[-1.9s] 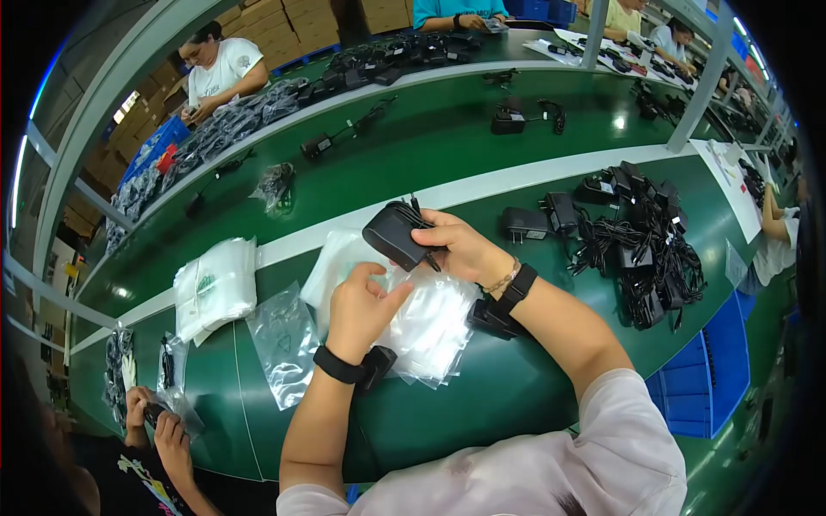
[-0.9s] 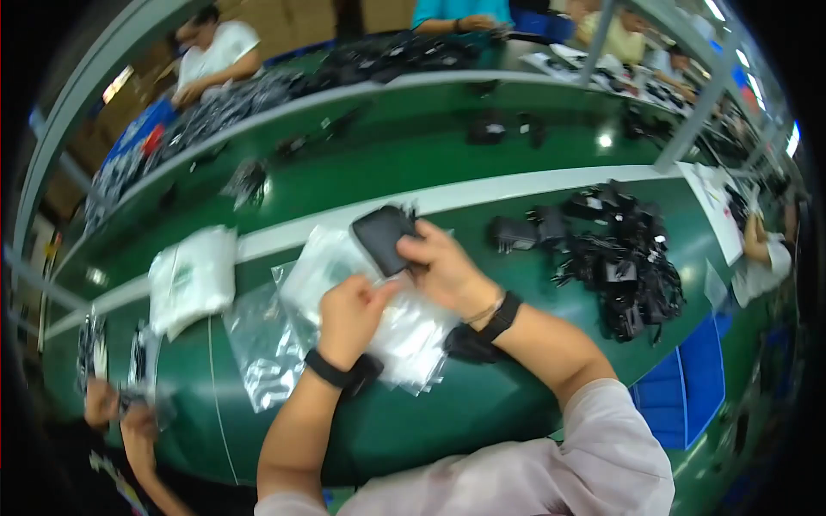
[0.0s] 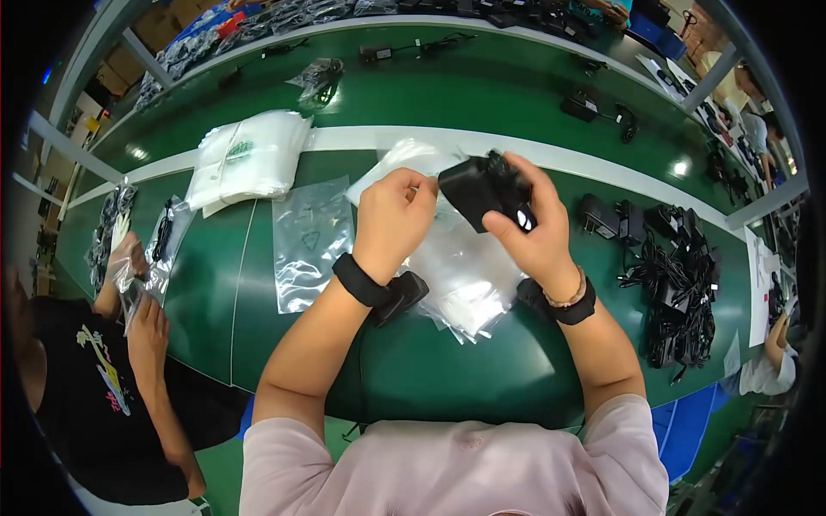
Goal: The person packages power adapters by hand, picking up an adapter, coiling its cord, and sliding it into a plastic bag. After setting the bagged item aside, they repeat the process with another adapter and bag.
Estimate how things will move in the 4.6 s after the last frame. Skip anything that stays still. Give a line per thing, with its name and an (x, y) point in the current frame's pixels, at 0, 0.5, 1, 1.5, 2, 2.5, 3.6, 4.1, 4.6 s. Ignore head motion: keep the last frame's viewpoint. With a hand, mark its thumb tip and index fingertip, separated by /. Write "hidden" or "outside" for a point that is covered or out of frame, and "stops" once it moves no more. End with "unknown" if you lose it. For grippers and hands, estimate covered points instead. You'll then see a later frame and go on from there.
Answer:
black power adapter with cord: (483, 191) (469, 215) (472, 218) (492, 186) (482, 189) (475, 173) (439, 142) (467, 138) (446, 169)
clear plastic bag: (432, 200) (412, 137) (432, 189) (467, 159) (461, 170) (442, 161) (438, 131) (481, 153) (465, 177)
left hand: (432, 183)/(426, 188) (446, 179)/(440, 180) (461, 190)/(458, 190) (462, 203)/(451, 190) (467, 180)/(456, 181) (484, 200)/(472, 203) (440, 164)/(401, 129) (467, 162)/(462, 137) (480, 176)/(475, 151)
right hand: (490, 215)/(508, 159) (469, 233)/(471, 168) (471, 242)/(473, 153) (506, 196)/(505, 147) (477, 206)/(498, 170) (479, 202)/(488, 158) (441, 165)/(452, 97) (483, 162)/(499, 113) (487, 182)/(487, 138)

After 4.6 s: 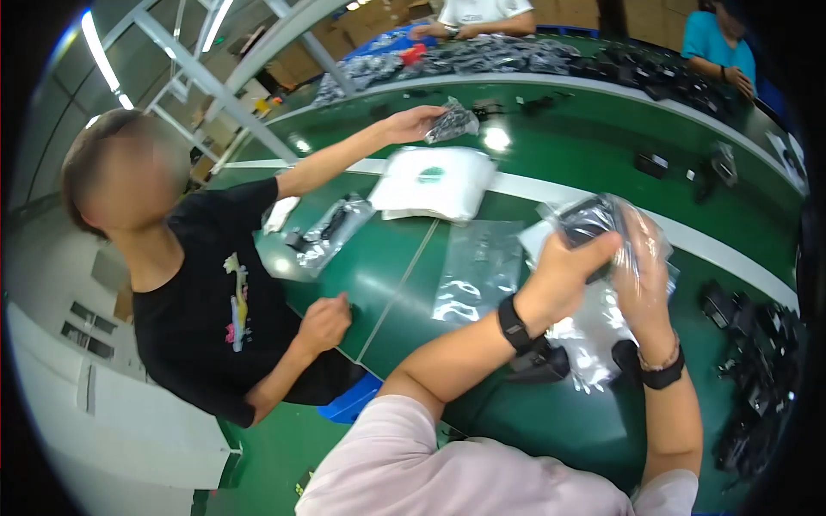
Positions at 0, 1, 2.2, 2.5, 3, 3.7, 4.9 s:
black power adapter with cord: (591, 230) (591, 244) (646, 266) (636, 277) (645, 276) (646, 253) (715, 161)
clear plastic bag: (604, 239) (626, 215) (666, 233) (645, 241) (655, 245) (651, 247) (715, 161)
left hand: (614, 238)/(614, 219) (568, 237)/(569, 212) (613, 251)/(595, 193) (609, 251)/(611, 231) (594, 246)/(593, 246) (582, 220)/(569, 189) (451, 248)/(472, 231)
right hand: (619, 247)/(624, 210) (674, 229)/(672, 190) (652, 236)/(658, 229) (654, 236)/(638, 243) (684, 239)/(657, 225) (629, 249)/(620, 219) (633, 163)/(632, 131)

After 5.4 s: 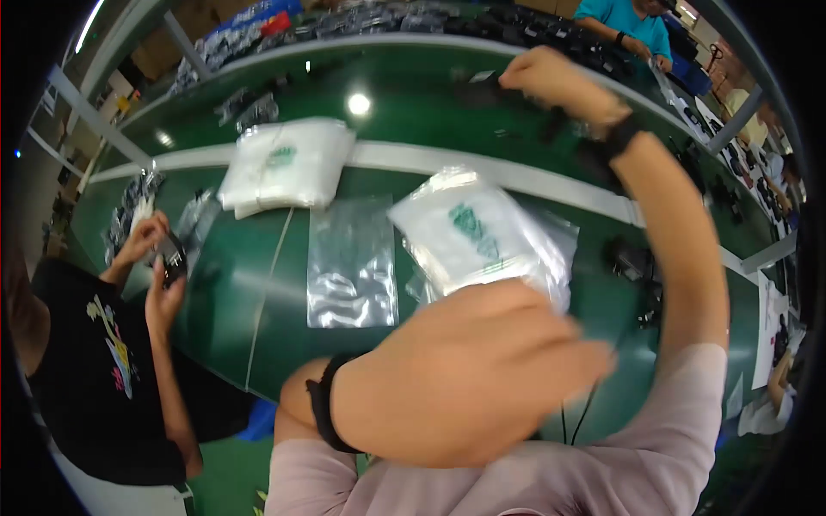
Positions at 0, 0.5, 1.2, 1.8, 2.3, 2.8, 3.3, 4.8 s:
black power adapter with cord: (480, 90) (676, 234) (762, 196) (746, 250) (734, 247) (724, 229) (690, 204) (731, 218)
left hand: (563, 391)/(595, 360) (626, 476)/(661, 456) (448, 95)/(461, 52) (632, 242)/(615, 182) (619, 239)/(595, 168) (581, 204)/(559, 136) (581, 201)/(558, 140) (534, 285)/(537, 250)
right hand: (507, 78)/(512, 81) (691, 175)/(667, 186) (623, 255)/(597, 211) (647, 211)/(633, 160) (644, 240)/(645, 159) (593, 200)/(568, 191) (587, 215)/(560, 199) (756, 217)/(748, 187)

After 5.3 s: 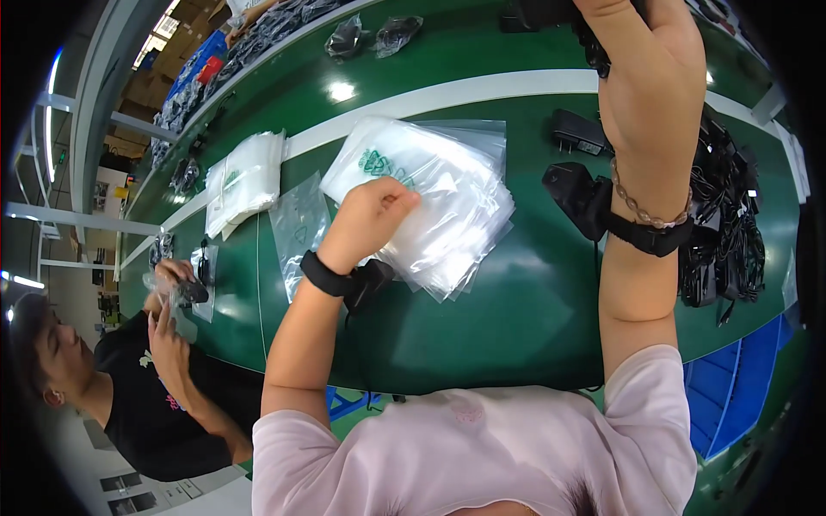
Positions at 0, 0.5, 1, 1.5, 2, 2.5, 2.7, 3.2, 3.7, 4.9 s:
black power adapter with cord: (561, 13) (554, 9) (444, 8) (529, 14) outside (471, 106) (470, 99) (499, 94) (435, 170) (385, 138)
clear plastic bag: (416, 193) (413, 195) (420, 198) (417, 197) (424, 196) (427, 183) (422, 186) (411, 182) (413, 190) (325, 119)
left hand: (422, 222)/(416, 203) (409, 214)/(390, 216) (380, 173)/(360, 179) (494, 248)/(467, 230) (462, 216)/(447, 221) (452, 174)/(431, 180) (457, 188)/(434, 192) (448, 194)/(436, 192) (402, 162)/(392, 159) (405, 172)/(405, 161)
right hand: outside outside outside outside outside (497, 88)/(467, 99) (495, 96)/(470, 101) (525, 91)/(495, 85) (454, 178)/(463, 130) (410, 143)/(407, 137)

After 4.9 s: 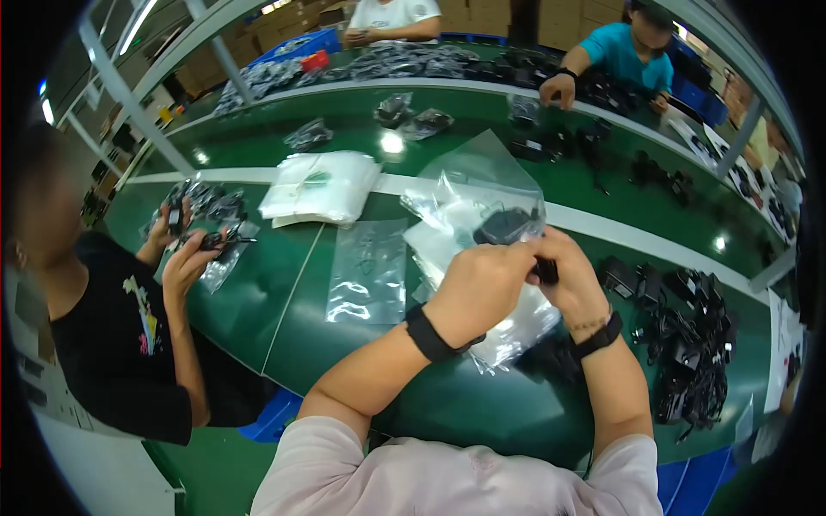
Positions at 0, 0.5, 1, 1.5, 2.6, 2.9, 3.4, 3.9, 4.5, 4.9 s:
black power adapter with cord: (510, 232) (498, 219) (479, 258) (490, 226) (476, 225) (464, 232) (432, 209) (424, 211) (492, 222) (504, 243)
clear plastic bag: (480, 193) (482, 205) (468, 244) (481, 197) (488, 230) (474, 233) (458, 198) (443, 196) (516, 196) (503, 230)
left hand: (525, 265)/(531, 257) (529, 267)/(544, 265) (543, 288)/(557, 289) (451, 180)/(429, 152) (496, 252)/(496, 227) (484, 246)/(483, 222) (445, 210)/(447, 198) (438, 211)/(449, 202) (504, 232)/(496, 197) (494, 233)/(492, 215)
right hand: (528, 245)/(523, 239) (511, 246)/(514, 213) (496, 267)/(497, 205) (503, 246)/(497, 211) (501, 233)/(497, 214) (482, 247)/(488, 215) (497, 237)/(494, 216) (612, 198)/(616, 176) (540, 210)/(508, 201) (519, 224)/(510, 214)

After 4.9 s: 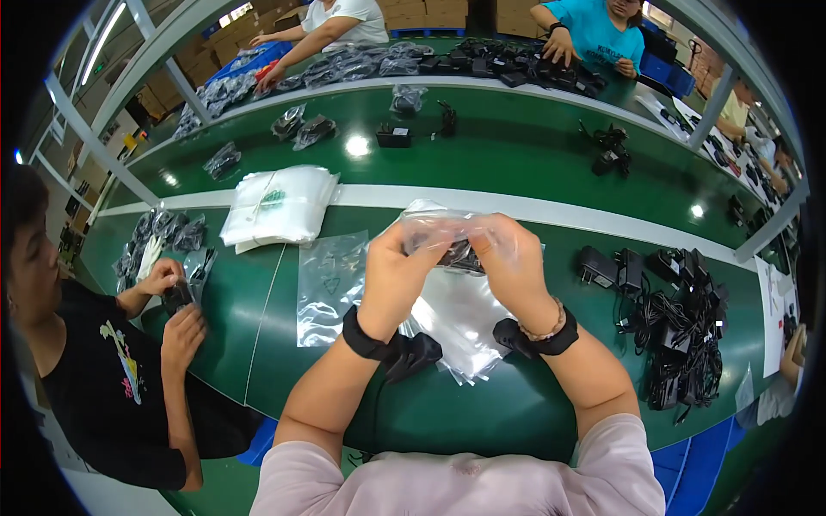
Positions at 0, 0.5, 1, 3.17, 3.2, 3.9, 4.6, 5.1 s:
black power adapter with cord: (457, 252) (455, 260) (453, 265) (511, 134) stops
clear plastic bag: (454, 237) (454, 245) (455, 253) (511, 135) stops
black power adapter with cord: (607, 160) (607, 160) (607, 160) (649, 92) (652, 93) (700, 194) (731, 193) (800, 247)
left hand: (448, 240)/(444, 220) (428, 241)/(429, 241) (422, 226)/(424, 214) (466, 239)/(458, 213) (478, 230)/(470, 205) (568, 259)/(564, 228) (645, 446)/(645, 439) (690, 314)/(687, 308)
right hand: (473, 228)/(464, 216) (477, 227)/(454, 234) (472, 230)/(455, 209) (664, 81)/(656, 81) (667, 81)/(659, 80) (737, 200)/(724, 179) (772, 203)/(766, 198) unknown

